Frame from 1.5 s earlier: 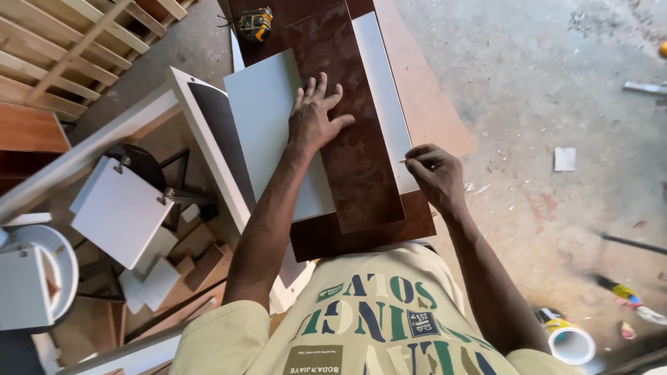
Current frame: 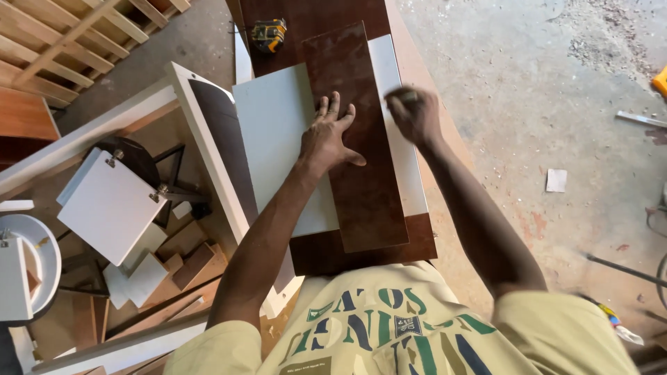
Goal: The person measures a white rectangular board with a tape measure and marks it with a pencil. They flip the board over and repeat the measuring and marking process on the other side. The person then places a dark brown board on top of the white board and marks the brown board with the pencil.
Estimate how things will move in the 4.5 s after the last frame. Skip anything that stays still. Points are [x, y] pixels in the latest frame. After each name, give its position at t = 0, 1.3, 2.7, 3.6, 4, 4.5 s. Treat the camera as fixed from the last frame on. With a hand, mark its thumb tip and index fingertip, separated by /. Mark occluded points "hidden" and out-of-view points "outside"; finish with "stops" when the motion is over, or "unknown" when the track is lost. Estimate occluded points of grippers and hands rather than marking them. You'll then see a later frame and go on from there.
dark brown board: [356, 135] [328, 157] [332, 152] stops
white pencil: [402, 98] [388, 241] [389, 241] [394, 241] stops
left hand: [365, 168]/[353, 108] [338, 168]/[301, 116] [347, 158]/[311, 112] stops
right hand: [386, 100]/[383, 102] [375, 237]/[370, 237] [371, 239]/[367, 230] [378, 236]/[373, 235] stops

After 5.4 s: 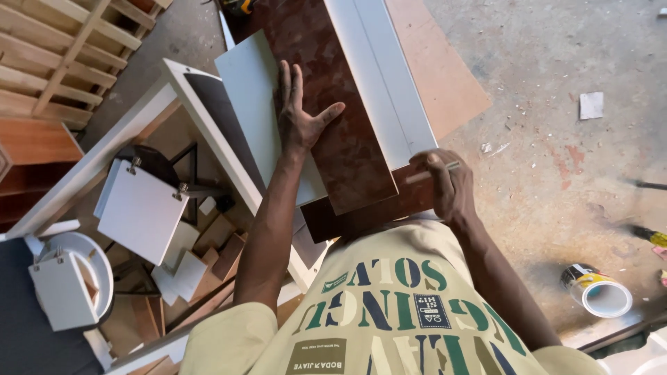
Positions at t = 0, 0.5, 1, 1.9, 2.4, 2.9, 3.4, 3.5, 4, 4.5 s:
dark brown board: [328, 103] [327, 93] [324, 93] [322, 93] [324, 96] [326, 102] [320, 108] [312, 114] [303, 112] [303, 111]
white pencil: [434, 172] [391, 121] outside [374, 83] [451, 164] [459, 173] [385, 183] [381, 183] [374, 188] [379, 191]
left hand: [340, 106]/[295, 66] [344, 106]/[296, 63] [343, 107]/[293, 63] [343, 107]/[292, 63] [344, 106]/[295, 63] [344, 108]/[297, 67] [334, 114]/[288, 78] [328, 119]/[281, 86] stops
right hand: [433, 153]/[407, 164] [384, 124]/[382, 118] [338, 5]/[330, 6] [365, 91]/[361, 92] [453, 166]/[440, 162] [457, 172]/[445, 176] [379, 201]/[386, 199] [379, 205]/[382, 200] [369, 207]/[377, 206] [368, 205]/[382, 207]

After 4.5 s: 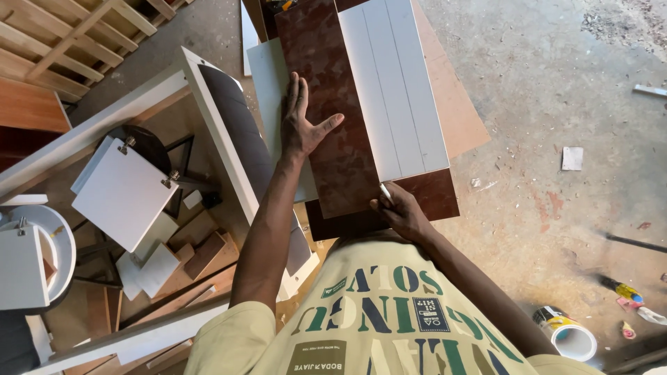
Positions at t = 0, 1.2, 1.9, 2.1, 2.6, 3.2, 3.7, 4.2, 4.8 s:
white pencil: [387, 193] [388, 193] [391, 196] [391, 198] [392, 197] [391, 196] [414, 180] [380, 117] outside
right hand: [374, 205]/[388, 209] [376, 206]/[393, 210] [372, 203]/[399, 208] [371, 205]/[400, 209] [372, 203]/[400, 207] [372, 203]/[400, 208] [407, 167]/[390, 173] [369, 118]/[371, 116] outside

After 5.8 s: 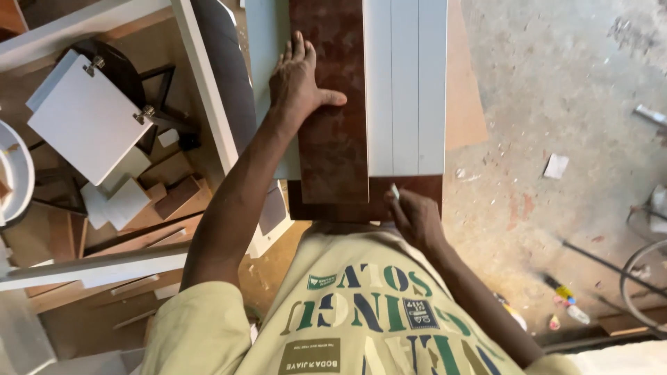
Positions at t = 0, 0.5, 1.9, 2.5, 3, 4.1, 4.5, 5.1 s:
dark brown board: [331, 81] [305, 101] [300, 102] [299, 99] [299, 100] [301, 102] stops
white pencil: [395, 193] [348, 208] [342, 202] [343, 201] [343, 202] [347, 201] [348, 200] [390, 203]
left hand: [348, 101]/[307, 39] [318, 118]/[283, 62] [305, 116]/[277, 66] [305, 115]/[277, 65] [305, 116]/[277, 66] [308, 116]/[279, 66] stops
right hand: [389, 199]/[391, 211] [324, 209]/[326, 210] [322, 195]/[323, 196] [324, 196]/[327, 181] [325, 197]/[328, 181] [332, 194]/[336, 184] [334, 193]/[336, 184] [385, 192]/[374, 183]

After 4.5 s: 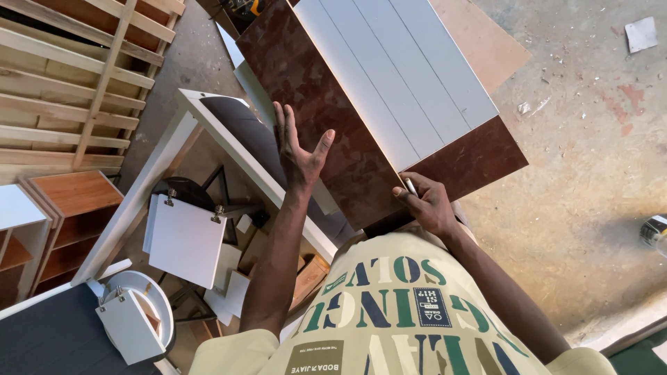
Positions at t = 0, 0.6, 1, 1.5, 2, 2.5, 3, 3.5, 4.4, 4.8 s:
dark brown board: [319, 121] [320, 119] [322, 114] [321, 114] [324, 115] [320, 114] [318, 123] [307, 152] [307, 132] [306, 131]
white pencil: [411, 187] [455, 166] [377, 99] [304, 6] outside [411, 168] [403, 187] [390, 213] [390, 193] [390, 192]
left hand: [332, 132]/[287, 104] [334, 130]/[289, 104] [337, 132]/[300, 86] [341, 131]/[305, 89] [341, 131]/[305, 88] [339, 133]/[303, 87] [335, 135]/[294, 95] [303, 152]/[264, 144] [294, 126]/[267, 132] [296, 124]/[266, 128]
right hand: [393, 188]/[391, 178] [443, 157]/[428, 156] [366, 97]/[367, 102] [302, 5]/[301, 16] [302, 0]/[294, 0] [402, 179]/[404, 178] [390, 199]/[393, 192] [382, 222]/[377, 214] [379, 196]/[385, 206] [381, 198]/[385, 205]

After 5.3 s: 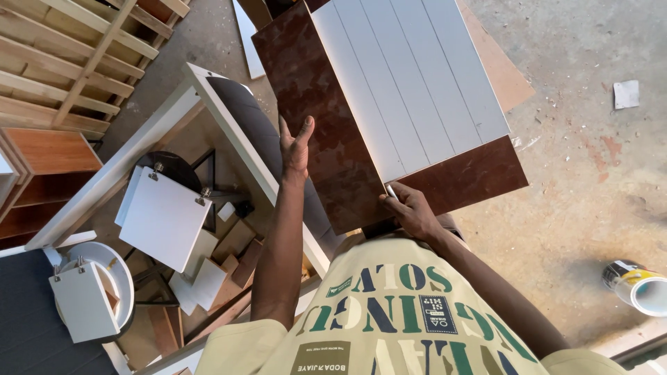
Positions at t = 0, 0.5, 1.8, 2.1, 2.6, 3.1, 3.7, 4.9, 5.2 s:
dark brown board: [321, 123] [320, 122] [317, 114] [314, 116] [315, 119] [317, 118] [306, 142] [302, 138] [302, 136]
white pencil: [392, 193] [394, 193] [318, 15] outside [333, 54] [412, 200] [374, 214] [370, 210] [370, 210]
left hand: [313, 112]/[280, 105] [314, 109]/[278, 108] [306, 116]/[275, 102] [303, 114]/[274, 99] [305, 115]/[275, 103] [310, 115]/[279, 103] [296, 131]/[280, 125] [295, 132]/[285, 128] [295, 133]/[286, 129]
right hand: [382, 196]/[383, 203] [389, 195]/[388, 202] [321, 16]/[314, 23] outside [329, 59]/[330, 68] [402, 209]/[410, 220] [367, 220]/[366, 207] [360, 217]/[359, 199] [359, 218]/[357, 199]

